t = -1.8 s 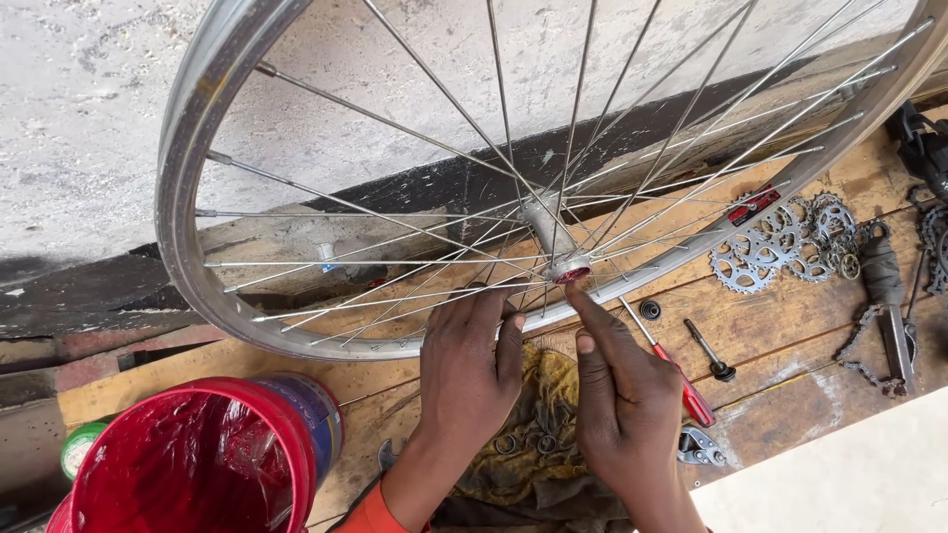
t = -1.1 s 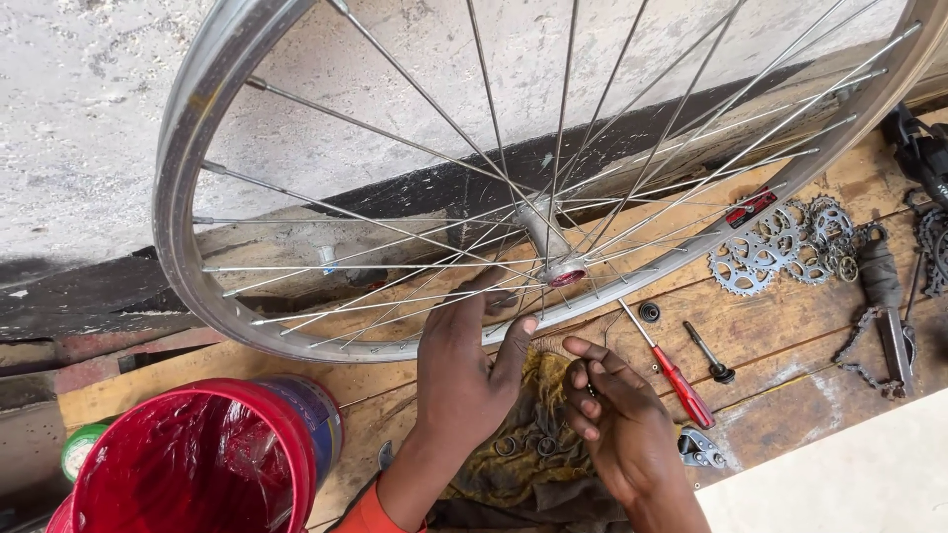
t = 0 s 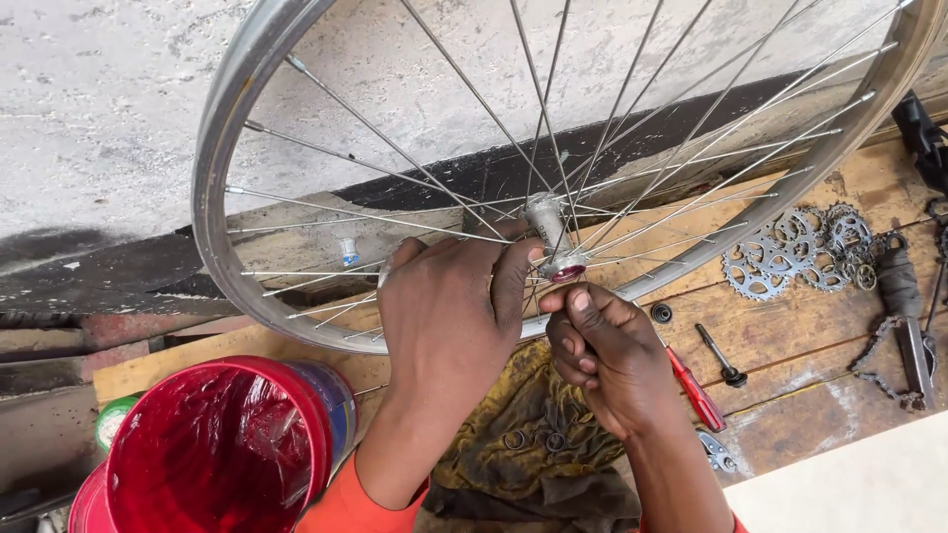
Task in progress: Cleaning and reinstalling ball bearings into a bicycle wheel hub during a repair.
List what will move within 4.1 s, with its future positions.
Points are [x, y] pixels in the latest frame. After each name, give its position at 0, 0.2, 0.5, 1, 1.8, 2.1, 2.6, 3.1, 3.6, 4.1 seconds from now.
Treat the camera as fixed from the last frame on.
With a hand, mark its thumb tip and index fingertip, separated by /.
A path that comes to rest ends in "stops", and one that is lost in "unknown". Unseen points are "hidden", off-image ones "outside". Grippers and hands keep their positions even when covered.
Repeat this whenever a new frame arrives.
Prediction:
silver spoked bicycle wheel: [550, 227] [550, 226] [545, 226] [546, 228] [547, 239] [546, 248] [547, 251] [548, 250] [543, 238] [520, 250]
left hand: [526, 247]/[528, 246] [526, 243]/[526, 253] [523, 243]/[517, 253] [530, 243]/[498, 293] [528, 248]/[509, 273] [532, 253]/[507, 289] [531, 254]/[503, 301] [535, 249]/[514, 246] [556, 237]/[510, 231] [480, 329]/[461, 294]
right hand: [574, 298]/[544, 308] [574, 285]/[544, 307] [571, 277]/[548, 306] [572, 273]/[550, 305] [581, 275]/[535, 305] [567, 278]/[534, 309] [571, 284]/[547, 328] [583, 320]/[557, 326] [564, 349]/[537, 350] [560, 343]/[543, 319]

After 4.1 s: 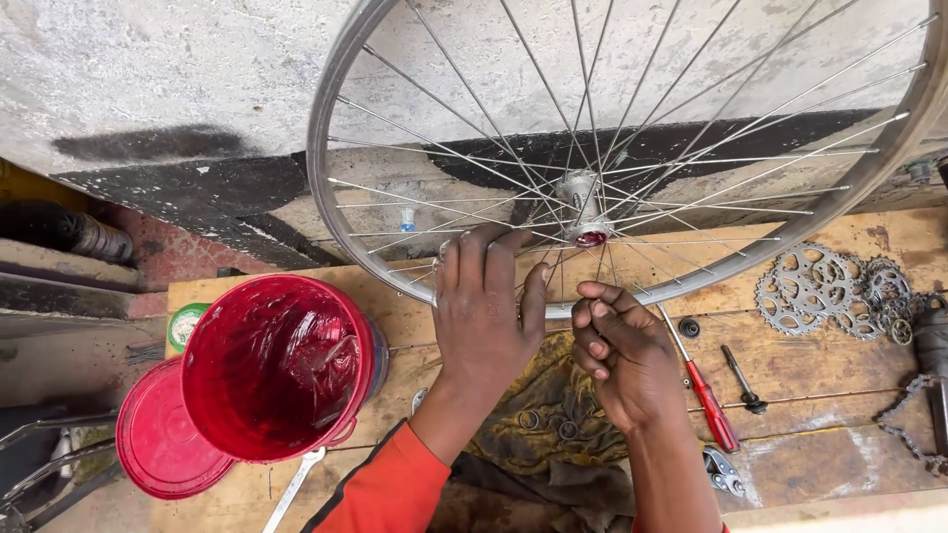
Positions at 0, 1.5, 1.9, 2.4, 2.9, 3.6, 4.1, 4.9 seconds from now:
left hand: [535, 268]/[527, 232] [515, 277]/[535, 260] [542, 264]/[538, 262] [566, 248]/[564, 227] [558, 256]/[563, 233] [561, 255]/[562, 230] [558, 252]/[562, 227] [543, 250]/[531, 215]
right hand: [597, 308]/[584, 286] [600, 241]/[571, 269] [592, 299]/[566, 287] [594, 306]/[575, 287] [603, 275]/[581, 265] [615, 245]/[573, 266] [594, 264]/[583, 300] [587, 307]/[567, 284]

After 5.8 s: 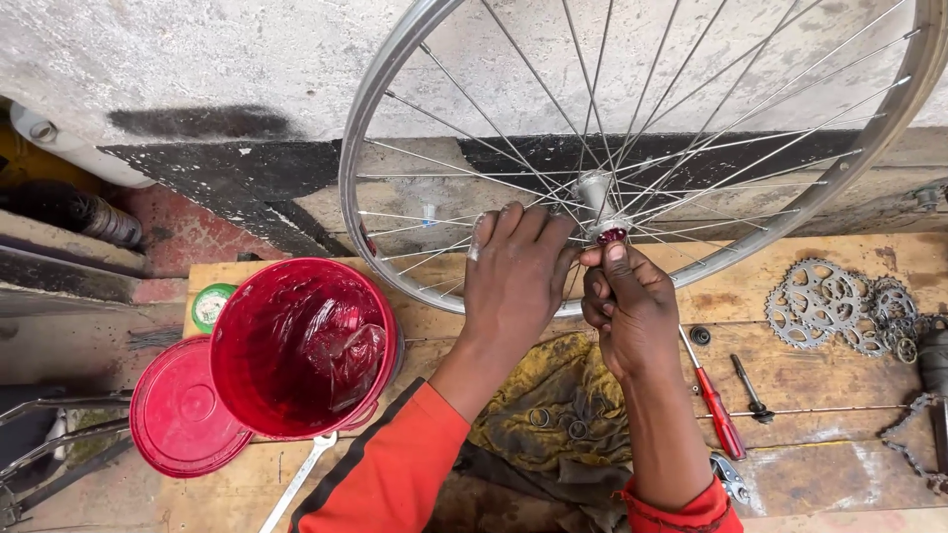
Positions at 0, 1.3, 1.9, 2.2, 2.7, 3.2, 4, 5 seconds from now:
left hand: [575, 253]/[569, 234] [577, 238]/[586, 214] stops
right hand: [614, 244]/[582, 257] [599, 316]/[582, 291] [624, 303]/[602, 281] [619, 293]/[600, 275] [622, 262]/[590, 263] [620, 244]/[586, 259] [616, 253]/[585, 280] [618, 243]/[589, 279]

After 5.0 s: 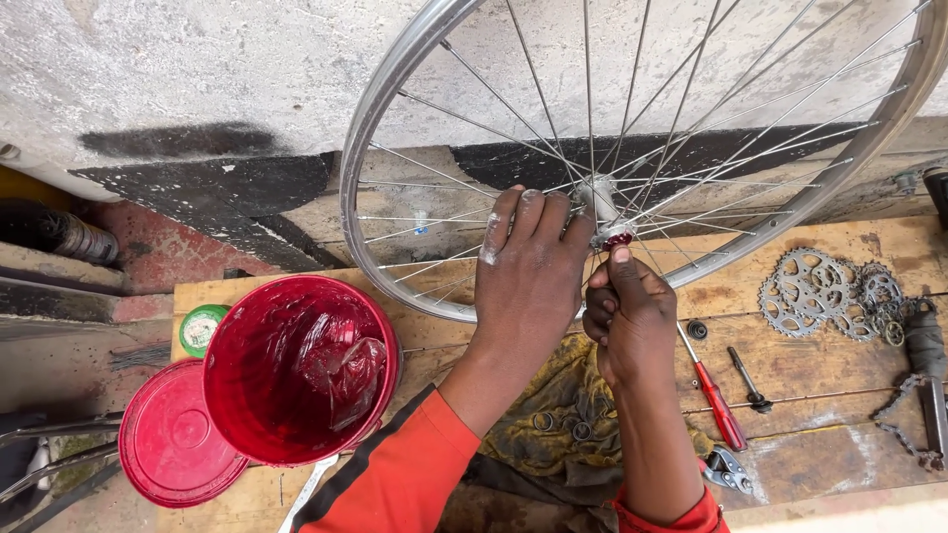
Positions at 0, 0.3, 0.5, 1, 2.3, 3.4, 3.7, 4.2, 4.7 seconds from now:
silver spoked bicycle wheel: [604, 206] [605, 205] [609, 205] [616, 225] [669, 295] [686, 312] [757, 379] [734, 367] [711, 333]
left hand: [584, 249]/[584, 218] [585, 247]/[585, 218] [579, 250]/[585, 218] [578, 270]/[584, 251] [630, 341]/[648, 297] [641, 343]/[641, 327] [706, 386]/[728, 364] [702, 317]/[764, 316] [685, 240]/[747, 226]
right hand: [620, 247]/[592, 284] [604, 269]/[583, 306] [615, 301]/[589, 332] [729, 357]/[697, 374] [684, 332]/[678, 372] outside [892, 473]/[878, 483] [721, 420]/[711, 449] [652, 376]/[632, 414]

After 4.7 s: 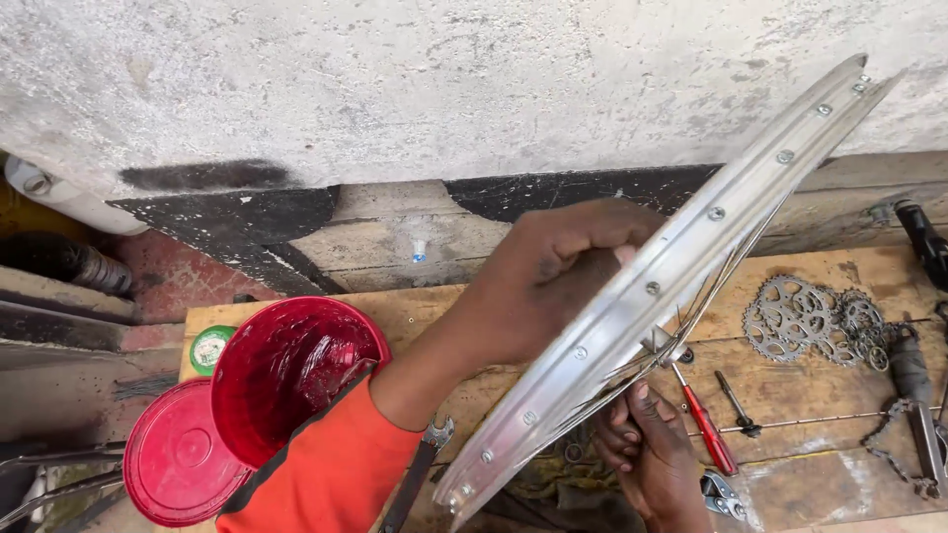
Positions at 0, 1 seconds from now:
silver spoked bicycle wheel: [659, 318] [604, 247]
left hand: [634, 242]/[683, 230] [518, 200]/[620, 77]
right hand: [637, 386]/[619, 423] [608, 391]/[585, 381]

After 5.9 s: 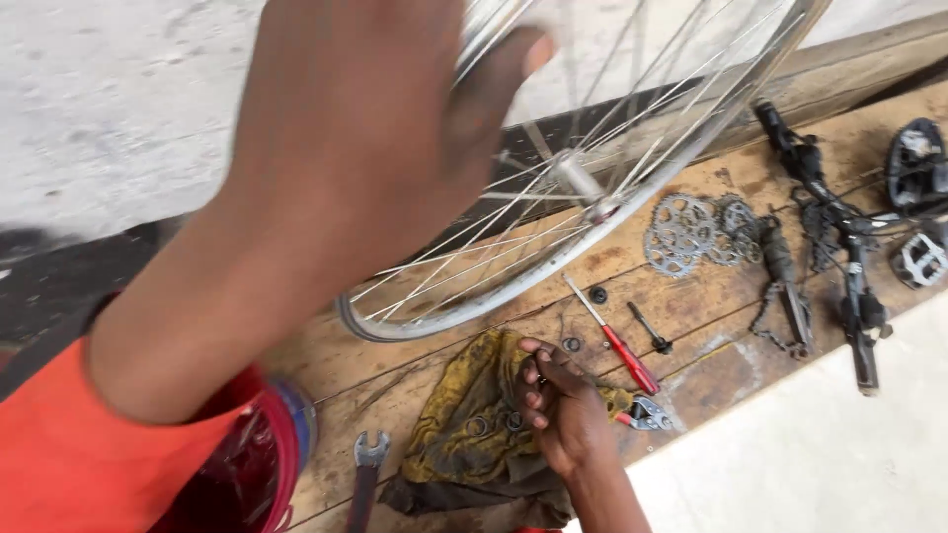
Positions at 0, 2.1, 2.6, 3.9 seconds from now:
silver spoked bicycle wheel: [581, 181] [439, 223] [407, 264] hidden
left hand: [535, 71]/outside outside outside unknown
right hand: [545, 355]/[527, 344] [511, 326]/[488, 324] [520, 283]/[496, 311] [526, 283]/[515, 319]

